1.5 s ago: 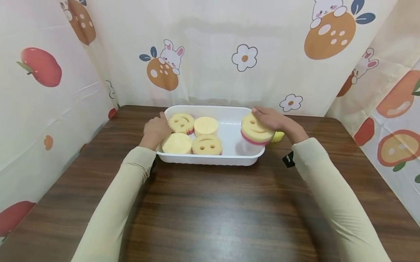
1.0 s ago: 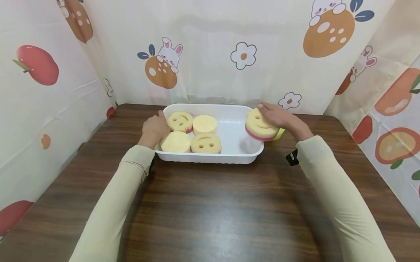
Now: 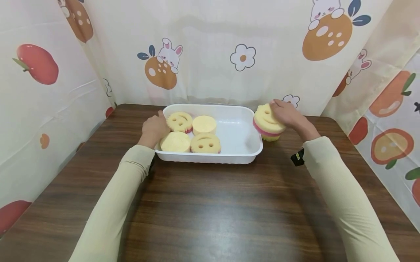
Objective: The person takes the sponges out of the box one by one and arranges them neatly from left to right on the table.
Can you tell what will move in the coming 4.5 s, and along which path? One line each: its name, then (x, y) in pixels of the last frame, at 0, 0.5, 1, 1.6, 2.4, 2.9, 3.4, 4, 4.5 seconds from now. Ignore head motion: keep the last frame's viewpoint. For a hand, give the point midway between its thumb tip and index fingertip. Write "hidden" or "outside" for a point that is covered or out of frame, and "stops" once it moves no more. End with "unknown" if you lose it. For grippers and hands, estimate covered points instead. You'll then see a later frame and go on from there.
yellow and pink smiley sponge: (269, 121) (274, 121) (280, 122) (283, 123) (288, 123) (294, 124) (296, 127) (299, 129) (300, 131)
right hand: (271, 100) (278, 102) (285, 105) (292, 103) (298, 109) (307, 111) (311, 115) (315, 118) (318, 118)

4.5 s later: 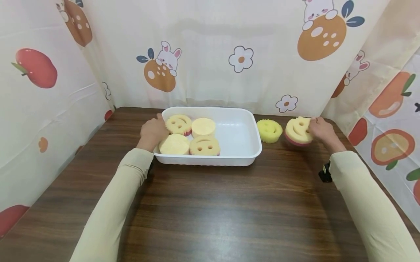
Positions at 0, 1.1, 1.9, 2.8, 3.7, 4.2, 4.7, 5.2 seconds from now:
right hand: (317, 119) (315, 123) (312, 127) (310, 126) (310, 125) (308, 121) (304, 118) (294, 113)

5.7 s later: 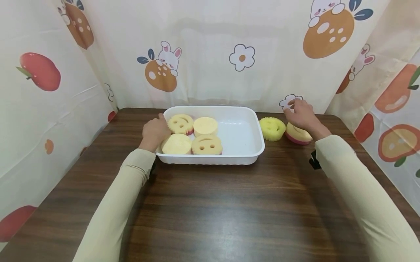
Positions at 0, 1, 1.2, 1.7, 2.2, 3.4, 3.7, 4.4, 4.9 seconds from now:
right hand: (288, 105) (273, 97) (270, 96) (262, 95) (256, 94) (242, 94) (239, 93) (232, 92) (230, 92)

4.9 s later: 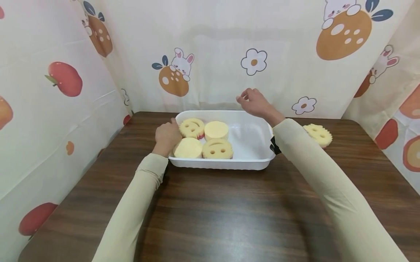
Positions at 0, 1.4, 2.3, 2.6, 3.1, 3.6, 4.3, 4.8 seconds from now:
right hand: (241, 96) (231, 103) (226, 108) (225, 110) (222, 113) (219, 116) (219, 119) (218, 123)

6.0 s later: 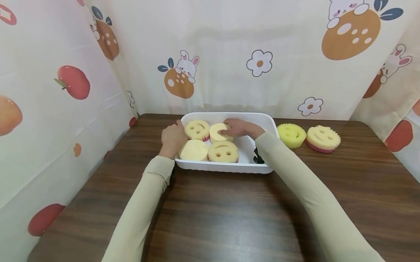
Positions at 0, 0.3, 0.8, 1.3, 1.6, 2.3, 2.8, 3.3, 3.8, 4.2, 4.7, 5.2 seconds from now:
plain round pale yellow sponge: (220, 133) (221, 132) (221, 132) (221, 133) (221, 133) (222, 132) (223, 131) (224, 129) (227, 126) (230, 123) (231, 121) (236, 118)
right hand: (222, 129) (222, 129) (223, 129) (222, 129) (221, 128) (223, 123) (224, 118) (227, 116) (229, 113) (232, 110) (235, 108) (240, 106)

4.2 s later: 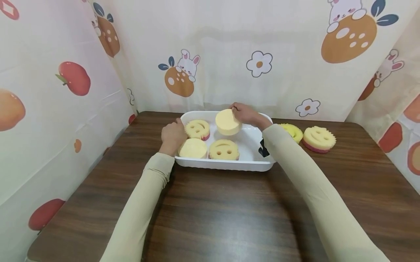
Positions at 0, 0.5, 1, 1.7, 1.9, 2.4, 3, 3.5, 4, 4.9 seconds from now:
plain round pale yellow sponge: (228, 122) (230, 120) (234, 117) (241, 114) (243, 113) (249, 112) (257, 112) (265, 111) (272, 113) (287, 118)
right hand: (231, 109) (234, 107) (238, 105) (246, 101) (248, 100) (253, 99) (262, 98) (271, 97) (278, 98) (297, 103)

